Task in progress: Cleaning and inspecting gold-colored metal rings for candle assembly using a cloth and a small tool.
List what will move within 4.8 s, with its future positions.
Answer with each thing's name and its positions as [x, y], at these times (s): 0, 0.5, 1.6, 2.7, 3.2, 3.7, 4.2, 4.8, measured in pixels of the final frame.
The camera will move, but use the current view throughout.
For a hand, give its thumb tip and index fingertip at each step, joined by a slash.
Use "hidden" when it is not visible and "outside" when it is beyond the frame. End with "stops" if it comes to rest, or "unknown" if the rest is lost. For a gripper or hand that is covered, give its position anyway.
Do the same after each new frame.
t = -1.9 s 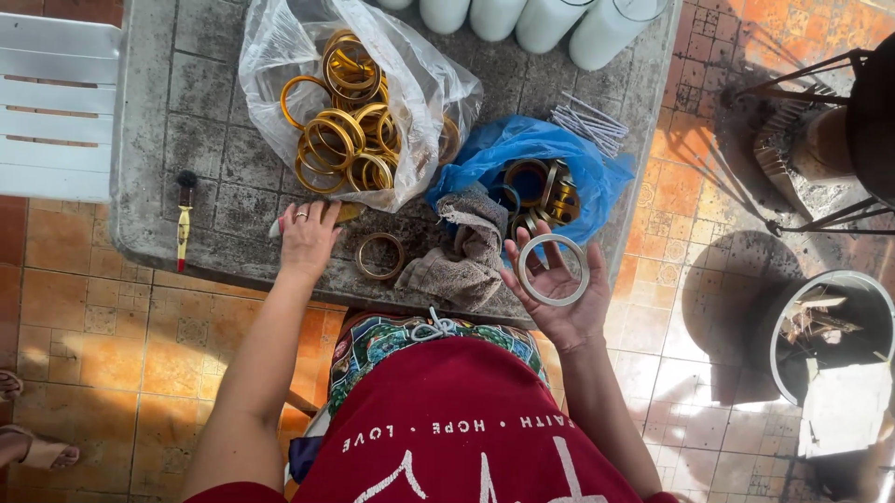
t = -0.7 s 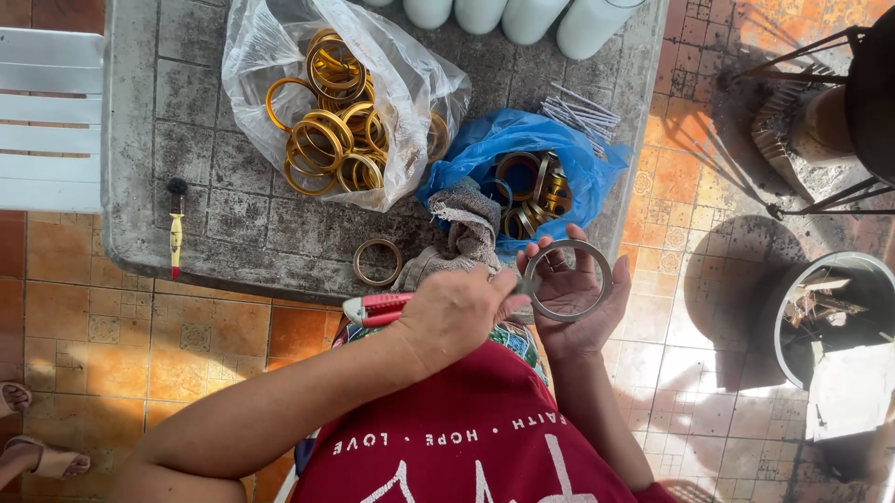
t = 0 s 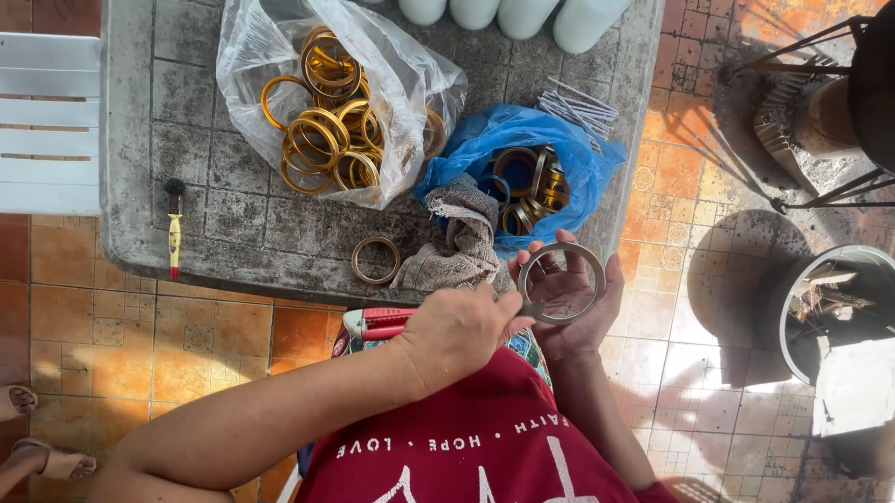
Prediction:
gold metal ring with silvery face: [561, 282] [549, 286] [562, 268] [550, 275] [539, 275] [535, 273] [537, 276] [528, 276]
red-handled knife: [422, 317] [411, 259] [431, 297] [408, 292] [471, 294] [471, 295] [483, 298] [483, 303]
left hand: [528, 323]/[498, 310] [486, 243]/[480, 236] [522, 288]/[504, 289] [493, 279]/[477, 291] [551, 298]/[549, 286] [547, 295]/[544, 289] [550, 302]/[546, 293] [552, 300]/[539, 300]
right hand: [620, 262]/[563, 233] [594, 260]/[538, 237] [637, 257]/[568, 219] [627, 247]/[540, 231] [588, 250]/[535, 231] [588, 263]/[540, 235] [586, 263]/[544, 236] [571, 263]/[530, 237]

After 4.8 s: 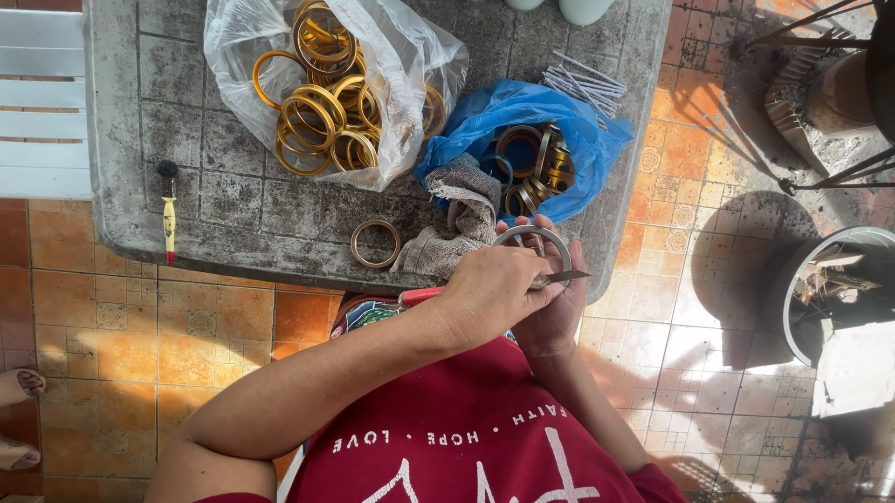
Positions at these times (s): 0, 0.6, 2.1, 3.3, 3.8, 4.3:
gold metal ring with silvery face: [533, 260] [532, 264] [583, 274] [585, 267] [559, 288] [548, 288]
red-handled knife: [487, 288] [490, 291] [449, 314] [451, 314] [434, 321] [428, 333]
left hand: [558, 285]/[545, 285] [551, 290]/[546, 289] [531, 299]/[509, 303] [528, 295]/[508, 304] [506, 299]/[505, 303] [498, 313]/[507, 310]
right hand: [578, 246]/[535, 219] [582, 249]/[538, 222] [639, 290]/[625, 241] [636, 281]/[625, 234] [590, 332]/[579, 258] [581, 341]/[558, 270]

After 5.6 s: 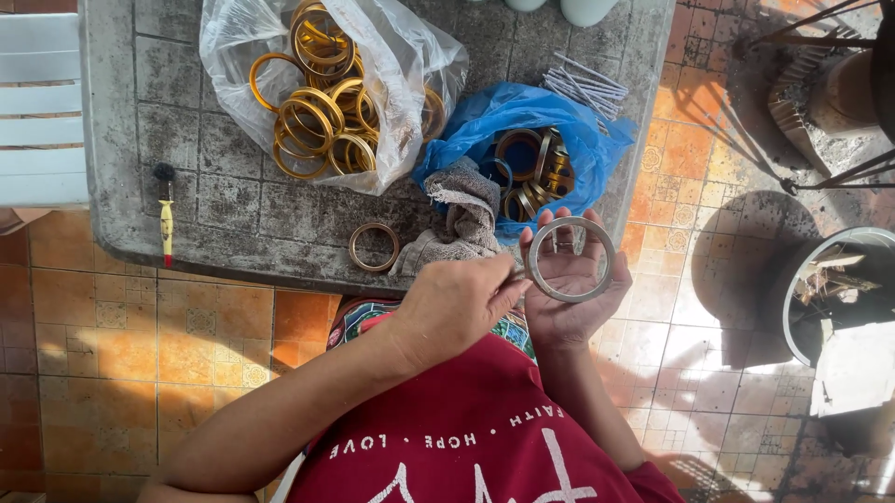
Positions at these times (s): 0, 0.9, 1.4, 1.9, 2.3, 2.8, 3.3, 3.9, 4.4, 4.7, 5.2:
gold metal ring with silvery face: [571, 258] [542, 261] [524, 268] [517, 269] [512, 274] [511, 266] [511, 271] [507, 274] [539, 255] [531, 262] [493, 272]
red-handled knife: [445, 302] [439, 318] [454, 296] [481, 299] [469, 260] [420, 318] [413, 300] [404, 301] [421, 254] [399, 274] [410, 256]
left hand: [525, 283]/[504, 290] [504, 305]/[514, 285] [528, 293]/[525, 293] [518, 285]/[523, 275] [489, 250]/[487, 247] [503, 284]/[495, 283] [502, 266]/[481, 279] [497, 271]/[472, 281] [454, 243]/[460, 250] [490, 245]/[494, 235] [469, 250]/[455, 228]
right hand: [623, 258]/[592, 216] [587, 251]/[549, 218] [561, 259]/[520, 237] [538, 257]/[499, 243] [521, 268]/[494, 260] [527, 258]/[491, 244] [502, 268]/[490, 253] [502, 265]/[488, 257] [588, 248]/[559, 210] [578, 249]/[540, 214] [532, 241]/[476, 235]

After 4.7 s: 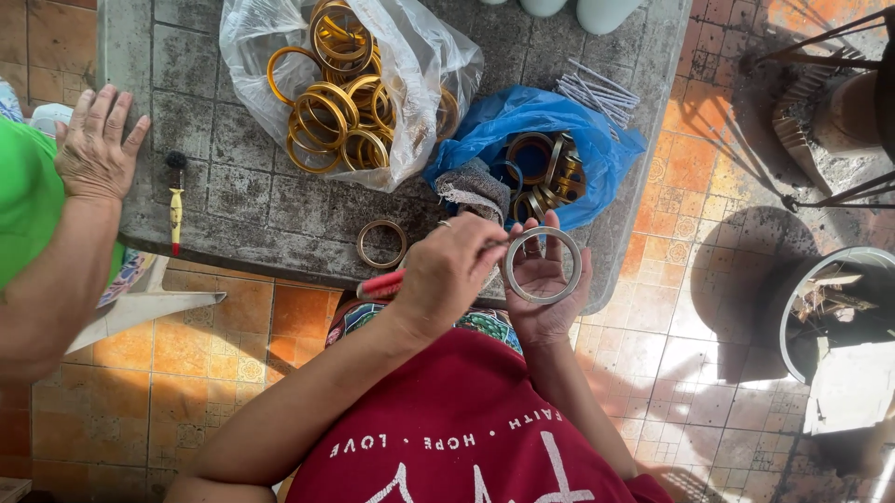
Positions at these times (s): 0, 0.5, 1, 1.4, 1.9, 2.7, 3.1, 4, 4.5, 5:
gold metal ring with silvery face: [543, 264] [503, 273] [318, 89] [309, 119] [309, 119] [307, 126] [423, 198] [464, 234] [480, 238] [474, 257]
gold metal ring: [382, 243] [382, 243] [382, 243] [390, 245] [467, 220] [410, 206] stops
red-handled knife: [427, 267] [434, 251] [327, 248] [291, 247] [280, 231] [280, 231] [280, 231] [335, 210] [355, 289] [370, 271]
gray cloth rag: [470, 198] [470, 198] [470, 198] [470, 198] [470, 198] [459, 221] [453, 215] [431, 196] stops
left hand: [504, 245]/[509, 235] [482, 249]/[468, 228] [347, 168]/[315, 151] [352, 230]/[344, 223] [454, 216]/[456, 223] [301, 117]/[296, 103] [417, 235]/[422, 232] [352, 197]/[365, 165] [432, 282]/[449, 276] [455, 286]/[480, 287]
right hand: [589, 252]/[552, 216] [542, 244]/[486, 236] [459, 240]/[455, 227] [402, 233]/[403, 222] [485, 221]/[496, 211] [428, 229]/[447, 201] [480, 177]/[428, 164] [518, 207]/[462, 188] [538, 212]/[481, 186] [518, 217]/[459, 210]

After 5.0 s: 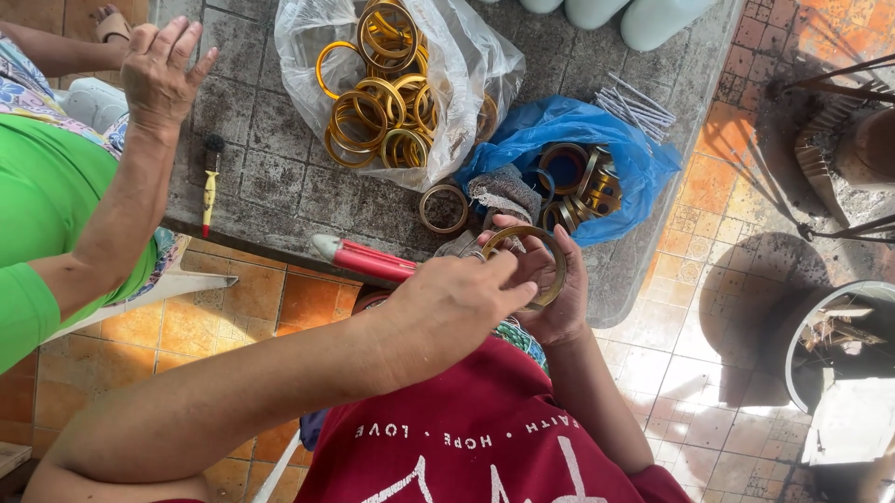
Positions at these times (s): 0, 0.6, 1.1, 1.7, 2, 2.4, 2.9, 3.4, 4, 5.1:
gold metal ring with silvery face: [524, 267] [518, 269] [525, 263] [526, 266] [535, 269] [540, 273] [539, 272] [546, 298] [626, 287] [610, 284]
red-handled knife: [417, 272] [442, 278] [438, 272] [439, 270] [424, 263] [404, 252] [408, 261] [422, 253] [322, 245] [347, 195]
gray cloth rag: [489, 210] [489, 210] [489, 210] [489, 210] [489, 210] [489, 210] [489, 210] [489, 210] [489, 210] [504, 233]
left hand: [498, 293]/[523, 296] [537, 305]/[537, 319] [531, 296]/[533, 307] [533, 295]/[538, 306] [513, 286]/[521, 298] [506, 242]/[510, 245] [505, 263]/[508, 266] [537, 246]/[540, 256] [406, 240]/[405, 237] [496, 271]/[490, 250]
right hand: [561, 229]/[499, 217] [563, 236]/[494, 225] [572, 236]/[511, 220] [575, 235]/[511, 219] [583, 240]/[521, 219] [591, 247]/[532, 214] [586, 253]/[531, 218] [579, 246]/[539, 231] [649, 272]/[639, 241] [659, 279]/[624, 244]

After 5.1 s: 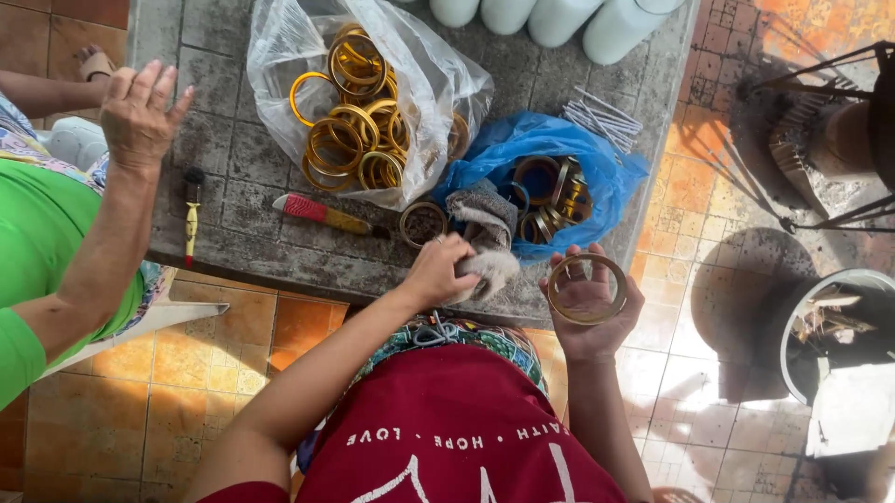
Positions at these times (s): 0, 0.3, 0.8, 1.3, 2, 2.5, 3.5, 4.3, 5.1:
gold metal ring with silvery face: [586, 288] [576, 292] [559, 293] [370, 128] [337, 144] stops
gold metal ring: [422, 225] [422, 225] [422, 225] [422, 225] [465, 235] [492, 250] [523, 278] [587, 277] [579, 286]
red-handled knife: [329, 215] [329, 215] [329, 215] [329, 215] [329, 215] [329, 215] [466, 243] [472, 303] [438, 304]
gray cloth rag: [481, 245] [491, 234] [461, 278] [414, 292] [435, 281] [430, 272] stops
left hand: [478, 282]/[471, 261] [576, 309]/[581, 296] [471, 334]/[481, 325] [422, 336]/[431, 315] [432, 258]/[411, 228] [435, 231]/[455, 260] [498, 251]/[491, 248] [534, 299]/[536, 277] [530, 300]/[500, 305]
right hand: [631, 281]/[596, 248] [607, 268]/[568, 241] [596, 274]/[560, 250] [333, 162]/[370, 103] [483, 219]/[481, 214] [517, 241]/[494, 199] [611, 260]/[526, 214] [671, 273]/[589, 222] [664, 280]/[576, 234]

